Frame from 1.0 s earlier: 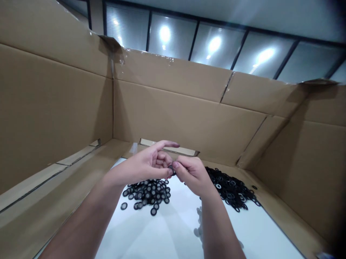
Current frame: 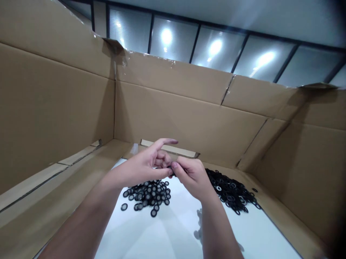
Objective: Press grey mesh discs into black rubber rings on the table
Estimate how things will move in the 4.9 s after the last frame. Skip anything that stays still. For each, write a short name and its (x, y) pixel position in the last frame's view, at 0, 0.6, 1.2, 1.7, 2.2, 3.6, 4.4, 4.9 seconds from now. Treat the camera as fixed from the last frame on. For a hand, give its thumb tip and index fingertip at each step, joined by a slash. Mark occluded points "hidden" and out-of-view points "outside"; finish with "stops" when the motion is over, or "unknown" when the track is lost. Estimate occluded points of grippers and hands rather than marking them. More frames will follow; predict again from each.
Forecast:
black rubber ring with grey mesh disc: (171, 168) (174, 164) (170, 171) (176, 160) (172, 169) (173, 166) (160, 229) (165, 217)
left hand: (176, 169)/(178, 142) (174, 166)/(179, 148) (172, 171)/(176, 147) (177, 157)/(176, 138) (175, 169)/(178, 145) (174, 166)/(178, 145) (170, 157)/(175, 153) (175, 173)/(180, 173)
right hand: (174, 163)/(179, 178) (177, 159)/(176, 174) (173, 166)/(179, 183) (182, 159)/(177, 172) (176, 164)/(181, 180) (179, 161)/(185, 179) (163, 195)/(167, 202) (168, 220)/(166, 218)

